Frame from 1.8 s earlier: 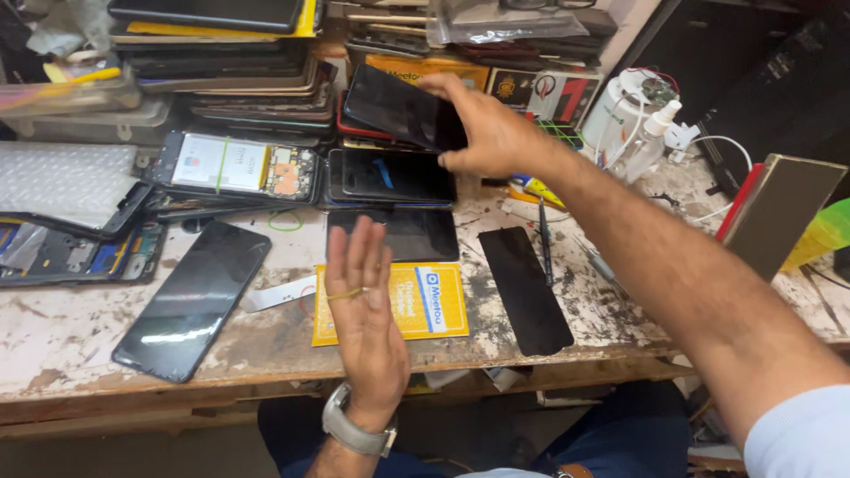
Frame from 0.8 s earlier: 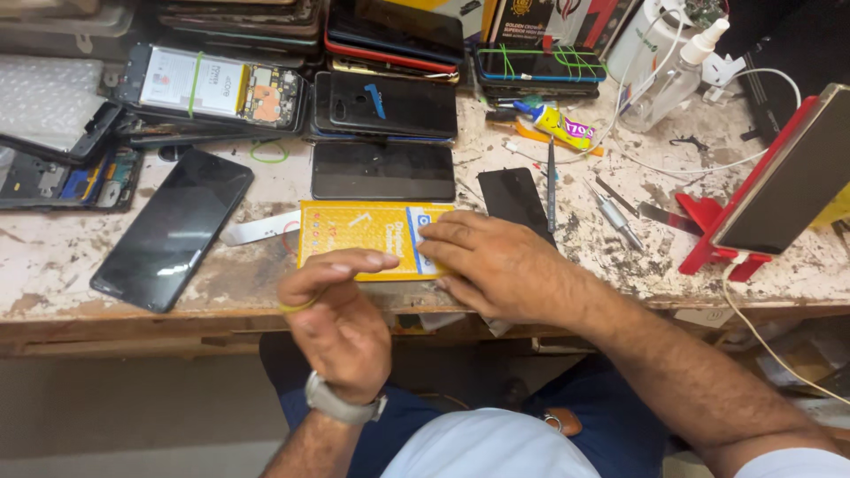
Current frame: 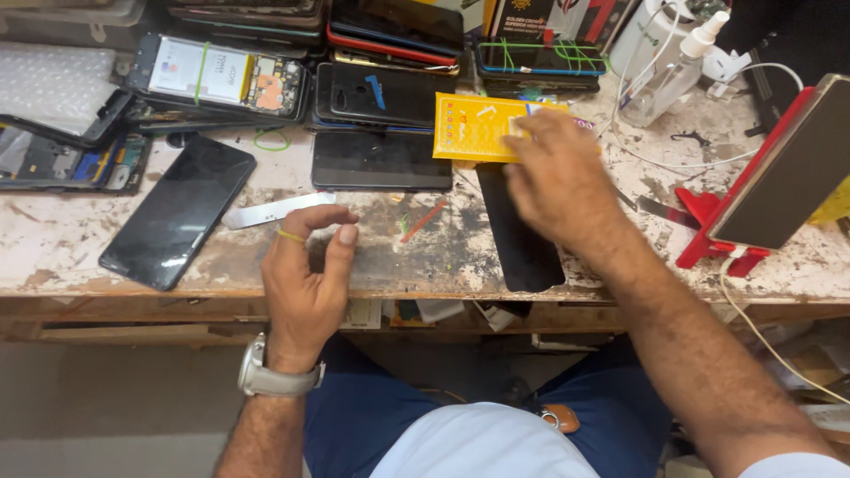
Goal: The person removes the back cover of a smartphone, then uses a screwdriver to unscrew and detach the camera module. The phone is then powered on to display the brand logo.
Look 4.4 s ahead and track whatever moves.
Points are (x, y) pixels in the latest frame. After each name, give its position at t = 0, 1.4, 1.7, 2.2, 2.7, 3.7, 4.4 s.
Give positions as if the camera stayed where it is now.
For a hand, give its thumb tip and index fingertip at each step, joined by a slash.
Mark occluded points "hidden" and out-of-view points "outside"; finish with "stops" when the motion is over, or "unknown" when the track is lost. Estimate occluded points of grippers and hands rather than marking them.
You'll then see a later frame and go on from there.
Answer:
yellow Meetou package: (505, 130) (523, 139) stops
blue Vivo smartphone: (381, 161) (433, 207) (441, 218) (455, 226) (452, 242) (445, 177) (408, 200)
left hand: (349, 225)/(341, 213) (450, 231)/(409, 154) (479, 236)/(432, 165) (484, 235)/(463, 175) (463, 235)/(474, 184) (483, 211)/(351, 108) (427, 216)/(386, 158)
right hand: (513, 172)/(510, 140) (469, 206)/(454, 190) (522, 198)/(500, 176) (509, 204)/(489, 151) (511, 213)/(493, 157) (522, 235)/(520, 217) (512, 261)/(493, 225)

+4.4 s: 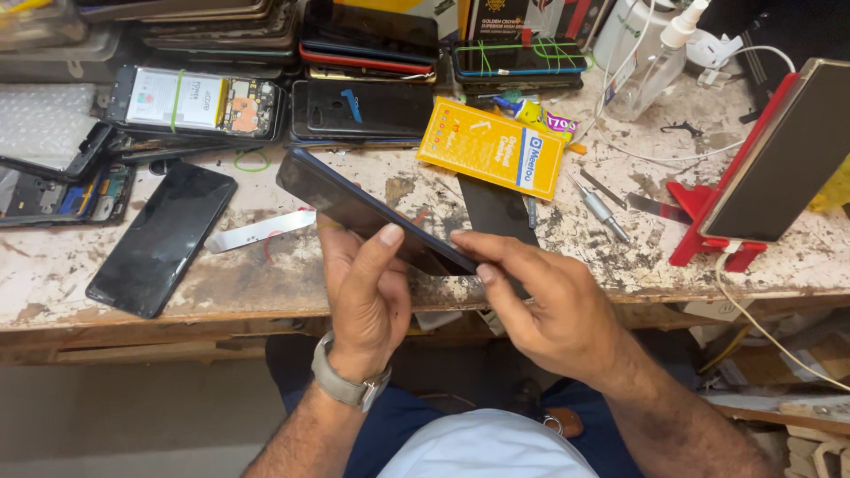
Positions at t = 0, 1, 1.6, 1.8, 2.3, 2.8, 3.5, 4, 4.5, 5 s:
blue Vivo smartphone: (377, 215) (428, 234) (445, 223) (456, 232) (445, 188) (402, 211) (427, 231) (432, 223) (416, 223) (411, 219)
left hand: (393, 232)/(352, 174) (466, 257)/(425, 201) (470, 265)/(413, 188) (463, 269)/(418, 196) (446, 227)/(375, 128) (368, 186)/(375, 169) (442, 219)/(413, 183) (454, 230)/(414, 166) (458, 243)/(401, 174) (459, 245)/(395, 166)
right hand: (483, 272)/(461, 237) (467, 215)/(465, 174) (519, 196)/(524, 177) (523, 217)/(523, 187) (560, 198)/(539, 168) (488, 262)/(505, 249) (458, 223)/(465, 196) (480, 228)/(466, 171) (485, 269)/(466, 208) (477, 260)/(475, 214)

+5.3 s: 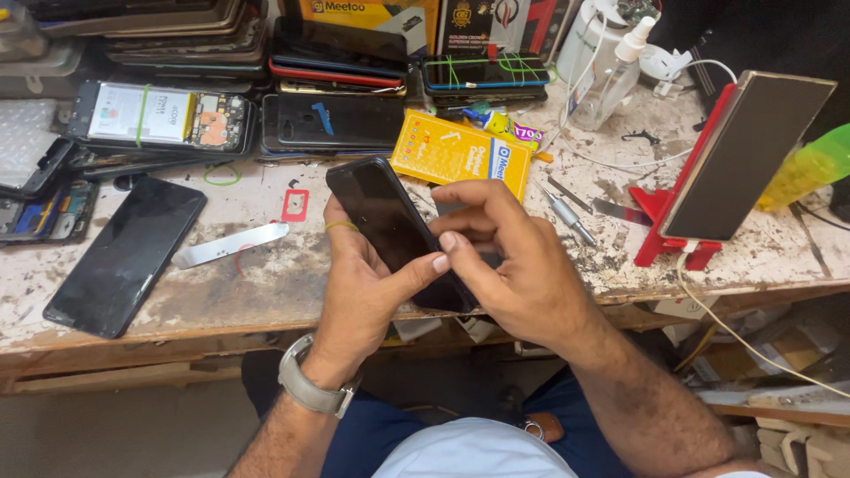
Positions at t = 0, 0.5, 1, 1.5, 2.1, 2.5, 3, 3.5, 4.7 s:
blue Vivo smartphone: (397, 232) (393, 232) (391, 230) (408, 231) (370, 211) (371, 225) (369, 226) (371, 228) (333, 259)
left hand: (440, 261)/(369, 175) (443, 262)/(370, 182) (446, 259)/(366, 179) (460, 269)/(372, 178) (400, 227)/(349, 163) (386, 235)/(354, 187) (389, 229)/(359, 184) (388, 232)/(360, 183) (262, 229)/(331, 191)
right hand: (449, 239)/(444, 194) (446, 238)/(443, 196) (446, 230)/(451, 191) (454, 189)/(429, 158) (444, 262)/(417, 211) (441, 274)/(415, 242) (439, 263)/(418, 225) (440, 264)/(421, 216) (451, 245)/(432, 212)

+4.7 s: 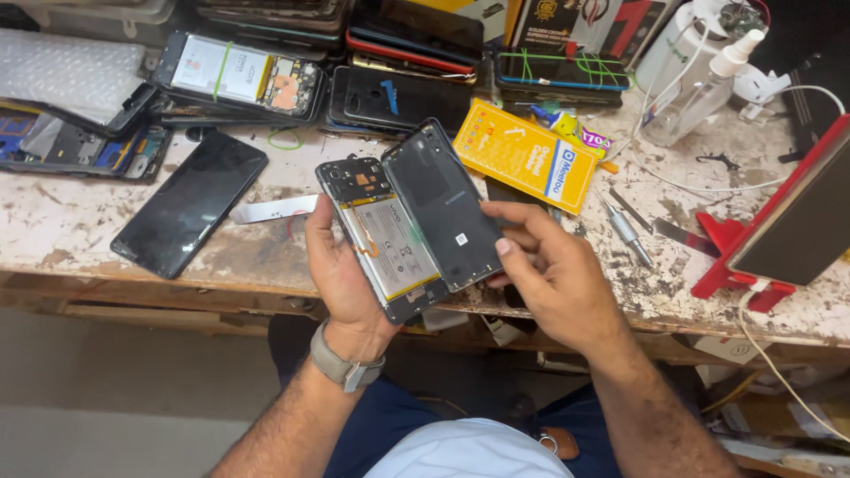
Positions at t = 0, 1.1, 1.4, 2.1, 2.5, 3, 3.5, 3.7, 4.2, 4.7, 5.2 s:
blue Vivo smartphone: (381, 240) (338, 243) (348, 241) (361, 239) (362, 255) (409, 262) (410, 268) (405, 270) (401, 271) stops
phone back cover: (442, 206) (435, 231) stops
silver screwdriver: (627, 232) (627, 232) (627, 232) (627, 232) (627, 243) (641, 225) (659, 203) (583, 221) (506, 227) (497, 227) (483, 227)
left hand: (319, 200)/(390, 173) (260, 213)/(340, 169) (280, 207)/(360, 163) (293, 200)/(380, 161) (304, 203)/(395, 186) (355, 194)/(447, 198) (357, 195)/(437, 181) (353, 196)/(426, 173) (350, 198)/(426, 178) (350, 198)/(424, 179) (346, 200)/(419, 179)
right hand: (502, 245)/(487, 209) (526, 255)/(523, 240) (462, 219)/(468, 198) (456, 202)/(457, 180) (614, 240)/(625, 226) (620, 223)/(627, 212) (624, 202)/(624, 188) (548, 225)/(564, 201) (489, 238)/(522, 204) (478, 233)/(501, 211) (461, 243)/(472, 208)

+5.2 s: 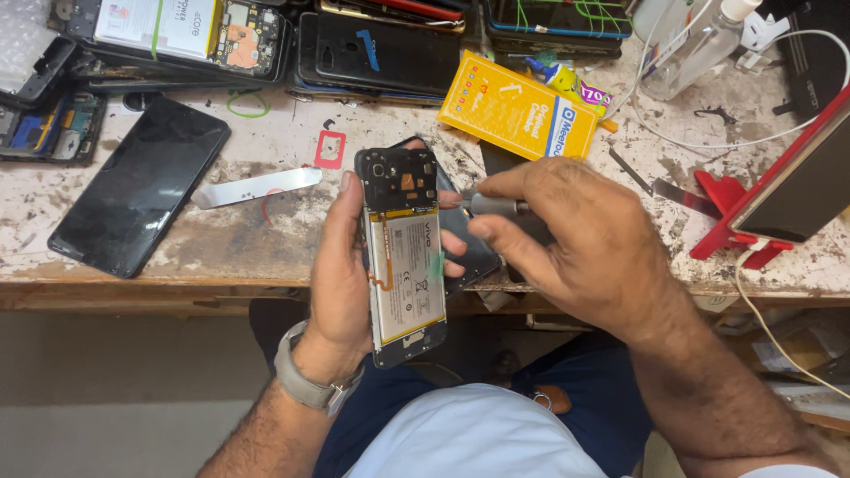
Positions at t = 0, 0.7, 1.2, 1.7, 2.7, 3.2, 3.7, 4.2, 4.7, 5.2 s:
blue Vivo smartphone: (401, 256) (392, 255) (395, 264) (418, 285) (429, 275) (427, 268) (425, 269) (427, 268) (429, 289) (439, 284)
silver screwdriver: (497, 204) (491, 197) (508, 210) (506, 224) (490, 233) (506, 219) (507, 214) (512, 217) (501, 224) (509, 244)
left hand: (339, 180)/(418, 151) (331, 179)/(424, 175) (335, 186)/(427, 185) (366, 204)/(452, 204) (384, 187)/(475, 208) (380, 182)/(475, 203) (377, 180)/(471, 201) (373, 183)/(456, 190) (380, 204)/(471, 218) (390, 201)/(448, 168)
right hand: (476, 226)/(488, 186) (476, 217)/(499, 162) (500, 221)/(504, 196) (510, 236)/(510, 214) (502, 261)/(499, 233) (509, 245)/(505, 199) (493, 238)/(520, 178) (508, 232)/(518, 206) (500, 240)/(501, 216) (495, 264)/(513, 237)

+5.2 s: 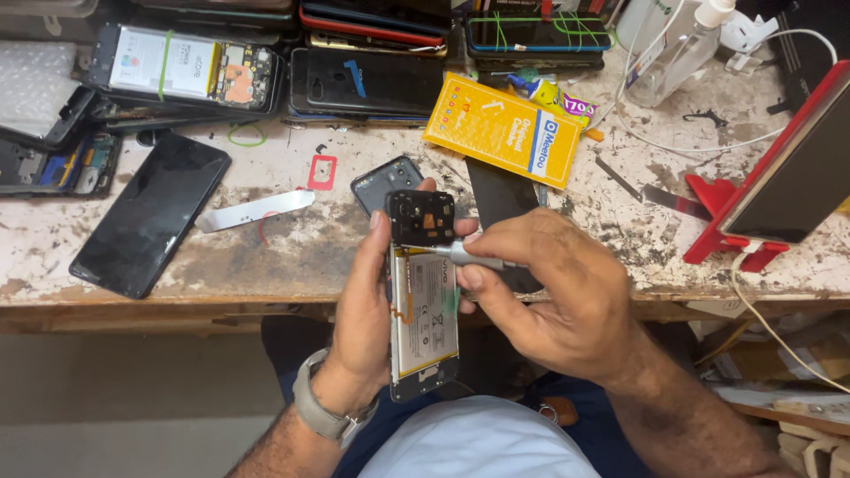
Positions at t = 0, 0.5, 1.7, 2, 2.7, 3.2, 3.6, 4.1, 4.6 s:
blue Vivo smartphone: (424, 295) (426, 293) (422, 286) (418, 281) (415, 280) (414, 281) (395, 311) (416, 306) (422, 310)
silver screwdriver: (475, 254) (471, 253) (469, 241) (456, 235) (458, 228) (460, 228) (476, 217) (509, 237) (470, 244)
left hand: (372, 218)/(431, 184) (377, 215)/(425, 175) (372, 211)/(418, 168) (366, 200)/(413, 155) (360, 197)/(416, 158) (361, 204)/(416, 173) (333, 231)/(418, 221) (367, 223)/(445, 215) (378, 230)/(426, 190)
right hand: (467, 274)/(479, 247) (463, 268)/(476, 237) (460, 270)/(459, 218) (476, 265)/(464, 228) (466, 254)/(457, 217) (460, 250)/(465, 225) (486, 235)/(488, 217) (502, 249)/(512, 227) (468, 260)/(473, 236)

